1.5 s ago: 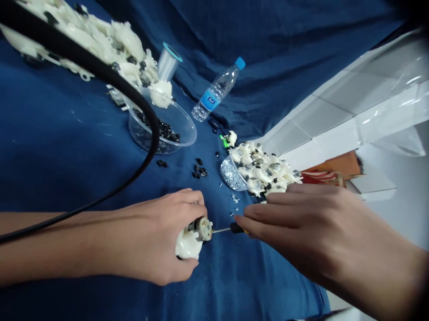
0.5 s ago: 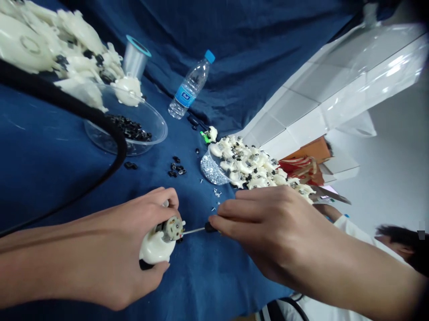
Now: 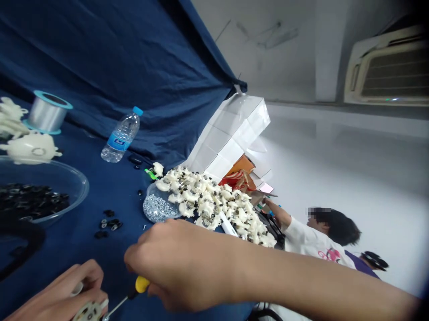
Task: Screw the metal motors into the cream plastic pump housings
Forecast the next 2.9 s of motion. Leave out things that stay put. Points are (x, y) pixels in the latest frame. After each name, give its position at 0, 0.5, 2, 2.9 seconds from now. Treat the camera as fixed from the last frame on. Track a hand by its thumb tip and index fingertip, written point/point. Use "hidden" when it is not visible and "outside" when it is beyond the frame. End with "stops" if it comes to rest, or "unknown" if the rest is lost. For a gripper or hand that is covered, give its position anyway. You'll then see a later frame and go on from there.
yellow-handled screwdriver: (141, 284) (153, 276) (137, 278) (136, 274)
right hand: (149, 293)/(143, 282) (155, 286)/(152, 292) (137, 284)/(134, 275) (134, 280)/(132, 277)

